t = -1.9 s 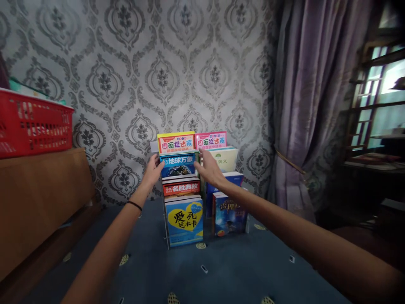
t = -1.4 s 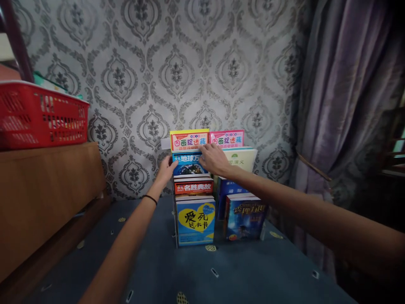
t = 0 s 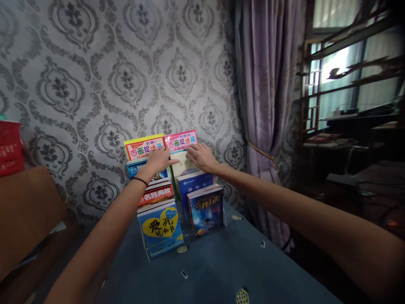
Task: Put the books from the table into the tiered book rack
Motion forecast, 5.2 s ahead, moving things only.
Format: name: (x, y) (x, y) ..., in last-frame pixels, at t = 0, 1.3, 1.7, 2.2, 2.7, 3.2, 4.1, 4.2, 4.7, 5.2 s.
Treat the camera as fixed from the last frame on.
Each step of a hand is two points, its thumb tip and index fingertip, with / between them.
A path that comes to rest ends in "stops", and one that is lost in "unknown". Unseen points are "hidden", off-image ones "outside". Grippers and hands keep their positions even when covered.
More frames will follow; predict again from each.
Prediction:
right hand: (187, 154)/(184, 150) (190, 154)/(183, 150) (191, 155)/(183, 149) (228, 199)/(226, 187) (224, 204)/(222, 198) (214, 179)/(210, 170) (211, 181)/(207, 168) (210, 181)/(206, 169) (216, 188)/(215, 179) (219, 190)/(211, 190)

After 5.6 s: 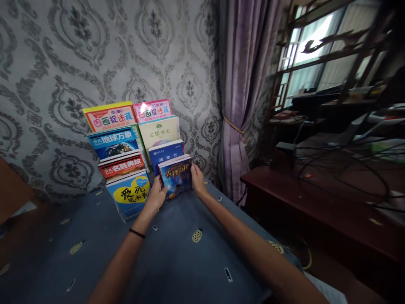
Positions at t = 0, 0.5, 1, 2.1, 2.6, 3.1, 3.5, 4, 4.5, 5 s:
left hand: (168, 186)/(164, 173) (167, 184)/(159, 171) (167, 173)/(160, 166) (171, 175)/(165, 164) unknown
right hand: (192, 165)/(187, 162) (192, 166)/(186, 164) (193, 148)/(180, 152) (193, 150)/(183, 148) (190, 147)/(183, 145) (183, 138)/(178, 139) (182, 137)/(177, 139) (173, 146)/(169, 140) (173, 146)/(169, 141) (171, 149)/(166, 143)

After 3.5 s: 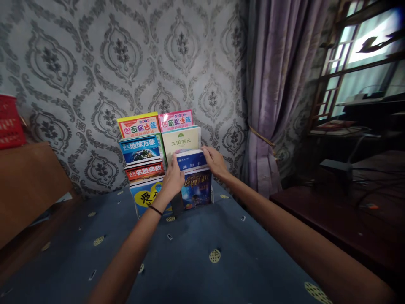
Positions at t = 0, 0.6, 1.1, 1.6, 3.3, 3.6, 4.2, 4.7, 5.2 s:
left hand: (182, 171)/(176, 151) (177, 169)/(178, 152) (172, 170)/(175, 153) (179, 176)/(173, 157) (160, 154)/(166, 146) (170, 137)/(172, 127) (169, 135)/(175, 131) (158, 141)/(162, 140) (148, 177)/(153, 176)
right hand: (203, 148)/(197, 149) (193, 156)/(189, 150) (194, 156)/(189, 151) (191, 158)/(186, 152) (166, 134)/(167, 127) (204, 128)/(200, 121) (199, 136)/(192, 128) (194, 142)/(188, 137) (178, 168)/(169, 169)

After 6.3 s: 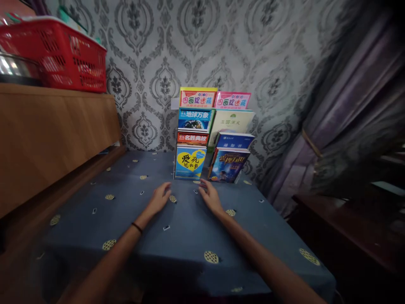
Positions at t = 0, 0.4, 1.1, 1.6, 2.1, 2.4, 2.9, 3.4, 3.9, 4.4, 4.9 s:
left hand: (170, 192)/(173, 184) (177, 164)/(176, 153) (181, 160)/(179, 148) (179, 153)/(180, 147) (178, 152)/(180, 146) (178, 152)/(180, 144) (178, 152)/(180, 145) (181, 151)/(180, 142) (181, 150)/(180, 141) stops
right hand: (200, 188)/(198, 179) (198, 169)/(206, 162) (198, 163)/(203, 157) unknown

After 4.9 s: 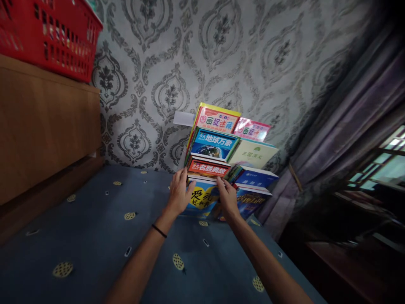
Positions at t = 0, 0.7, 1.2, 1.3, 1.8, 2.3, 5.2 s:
left hand: (193, 180)/(189, 166) (177, 183)/(186, 169) (179, 185)/(186, 170) (179, 185)/(186, 170) (178, 184)/(185, 169) (176, 193)/(184, 181) unknown
right hand: (218, 176)/(212, 177) (219, 178)/(211, 184) (219, 179)/(210, 185) (219, 179)/(210, 184) (224, 183)/(214, 183) (222, 244)/(215, 229) (252, 208)/(251, 199)

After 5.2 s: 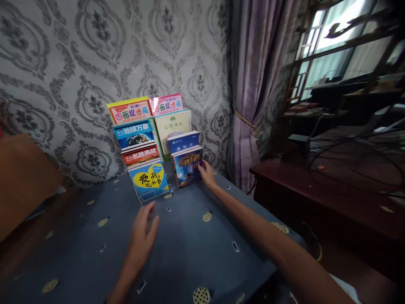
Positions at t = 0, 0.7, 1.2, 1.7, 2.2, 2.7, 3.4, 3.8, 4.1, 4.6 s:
right hand: (198, 166)/(199, 159) (199, 167)/(199, 160) (201, 165)/(200, 159) (201, 166)/(201, 158) (201, 165)/(200, 158) (201, 165)/(200, 159) (202, 168)/(201, 160) (203, 168)/(203, 161) (204, 167)/(204, 160) (200, 140)/(198, 137)

